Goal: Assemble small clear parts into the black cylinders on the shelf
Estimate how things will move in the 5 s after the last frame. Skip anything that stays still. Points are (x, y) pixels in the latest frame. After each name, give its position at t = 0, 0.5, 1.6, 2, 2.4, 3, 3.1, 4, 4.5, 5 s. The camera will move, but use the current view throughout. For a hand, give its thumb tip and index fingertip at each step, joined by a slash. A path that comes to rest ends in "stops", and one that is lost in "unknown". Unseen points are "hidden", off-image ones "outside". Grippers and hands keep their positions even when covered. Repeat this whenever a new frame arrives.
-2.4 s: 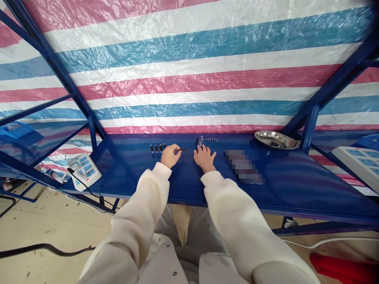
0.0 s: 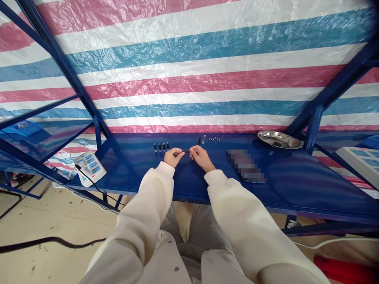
black cylinder: (185, 152) (184, 142) (172, 145) (172, 145) (172, 146) hidden hidden (172, 145) stops
black cylinder: (200, 140) (200, 140) (200, 140) (200, 140) (200, 140) (200, 140) (200, 140) (190, 148) (185, 152) (181, 150)
left hand: (184, 153)/(182, 152) (185, 140)/(185, 140) (169, 142)/(173, 143) (169, 142)/(172, 143) (169, 143)/(172, 143) (183, 139)/(185, 137) (189, 142)/(193, 137) (196, 142)/(198, 142) (188, 152)/(188, 151) (184, 151)/(183, 150)
right hand: (190, 149)/(191, 152) (192, 147)/(190, 146) (190, 149)/(189, 150) (191, 149)/(189, 151) (191, 150)/(189, 150) (200, 149)/(197, 147) (202, 150)/(200, 147) (204, 152)/(204, 144) (198, 146)/(201, 140) (199, 142)/(199, 139)

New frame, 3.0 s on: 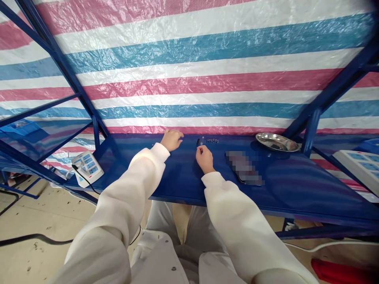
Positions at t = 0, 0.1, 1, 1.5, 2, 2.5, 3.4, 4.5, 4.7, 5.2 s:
black cylinder: (198, 142) (198, 142) (189, 149) (183, 153) (179, 151) (181, 150) (184, 151) (181, 152) (180, 152) (175, 147)
small clear part: (203, 138) (203, 138) (203, 138) (203, 138) (204, 137) (190, 147) (188, 150) hidden hidden hidden
left hand: (181, 141)/(183, 138) (188, 143)/(192, 138) (194, 144)/(196, 144) (186, 154)/(186, 153) (182, 152)/(182, 151) (181, 150)/(180, 150) (185, 152)/(183, 151) (180, 149)/(178, 148) (177, 148)/(176, 147) (164, 146)/(163, 147)
right hand: (199, 150)/(196, 149) (200, 152)/(198, 148) (203, 153)/(202, 146) (196, 147)/(200, 142) (197, 143)/(197, 141) (199, 143)/(195, 146) (193, 146)/(189, 149) (182, 155)/(180, 154) (179, 155)/(179, 155) (176, 151)/(176, 151)

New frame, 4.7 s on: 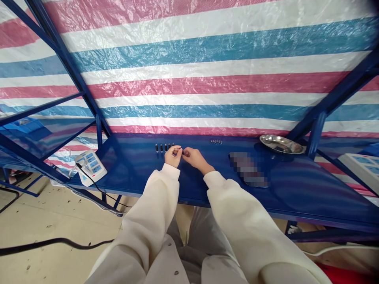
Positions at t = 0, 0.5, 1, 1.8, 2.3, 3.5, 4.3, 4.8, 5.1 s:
black cylinder: (184, 152) (179, 147) (179, 147) (179, 146) (179, 146) (178, 146) (189, 150) (192, 152) (193, 151)
left hand: (181, 149)/(179, 147) (168, 146)/(167, 146) (174, 148)/(172, 146) (186, 161)/(190, 156) (187, 161)/(190, 157) (182, 151)/(177, 140) (188, 149)/(186, 148) (192, 152)/(190, 150) (191, 151)/(189, 150)
right hand: (183, 156)/(183, 156) (179, 151)/(179, 151) (179, 152)/(180, 150) (194, 160)/(194, 154) (194, 160)/(195, 154) (194, 160)/(194, 154) (199, 149)/(196, 151) (199, 149)/(198, 158) (199, 149)/(198, 158)

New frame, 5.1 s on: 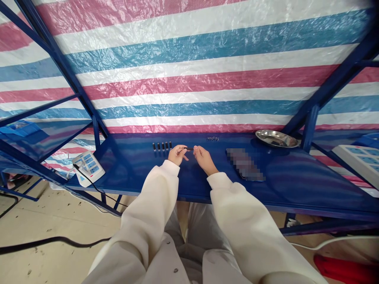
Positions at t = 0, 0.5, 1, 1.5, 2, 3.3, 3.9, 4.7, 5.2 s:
black cylinder: (189, 149) (188, 149) (187, 149) (185, 149) (185, 149) (199, 138) (198, 137) stops
small clear part: hidden hidden hidden hidden (190, 151) hidden hidden (203, 136) (203, 135)
left hand: (187, 149)/(186, 148) (185, 147)/(184, 152) (183, 145)/(182, 155) (180, 143)/(180, 155) (181, 146)/(180, 151) (186, 153)/(188, 154) (187, 154)/(189, 155) (187, 154)/(189, 155) (189, 149)/(192, 145)
right hand: (195, 146)/(195, 155) (194, 147)/(194, 155) (193, 148)/(193, 155) (192, 150)/(190, 149) (193, 153)/(191, 154) (199, 142)/(200, 143) (199, 141)/(199, 142) (202, 142)/(201, 141) (201, 144)/(204, 141)

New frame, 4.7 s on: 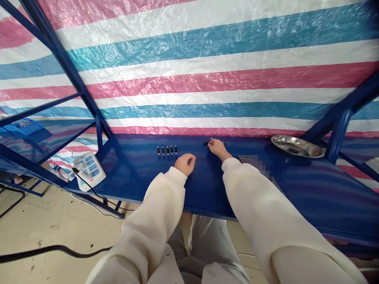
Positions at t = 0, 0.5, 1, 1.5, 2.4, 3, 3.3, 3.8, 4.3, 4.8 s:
black cylinder: (176, 148) (176, 148) (176, 148) (176, 148) (176, 148) (176, 148) (176, 148) (176, 148) (193, 147) (194, 153)
left hand: (193, 160)/(196, 160) (196, 154)/(199, 150) (200, 140)/(202, 136) (199, 137)/(198, 135) (204, 145)/(203, 144) (202, 149)/(203, 149) (182, 149)/(184, 153) (175, 146)/(178, 154) (178, 146)/(180, 152) (193, 153)/(191, 152)
right hand: (209, 145)/(208, 145) (208, 148)/(211, 145) (215, 149)/(215, 147) (216, 148)/(214, 146) (218, 148)/(216, 147) (212, 149)/(210, 148) (188, 155)/(188, 152) (175, 151)/(177, 154) (190, 148)/(188, 145) (198, 153)/(193, 146)

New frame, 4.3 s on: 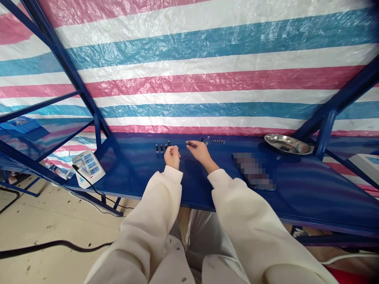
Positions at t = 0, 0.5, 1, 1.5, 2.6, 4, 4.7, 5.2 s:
black cylinder: (190, 144) (191, 150) (193, 151) (191, 151) (188, 152) (193, 152) (202, 144) (202, 143)
left hand: (176, 144)/(178, 150) (190, 151)/(189, 150) (190, 152)/(189, 150) (187, 149)/(187, 157) (181, 146)/(182, 150) (186, 152)/(186, 153) (187, 155)/(188, 155) (187, 156)/(189, 156)
right hand: (187, 146)/(185, 143) (196, 150)/(191, 144) (199, 145)/(199, 155) (198, 146)/(198, 156) (191, 155)/(189, 153) (192, 154)/(193, 157) (202, 147)/(203, 148) (202, 146)/(203, 148)

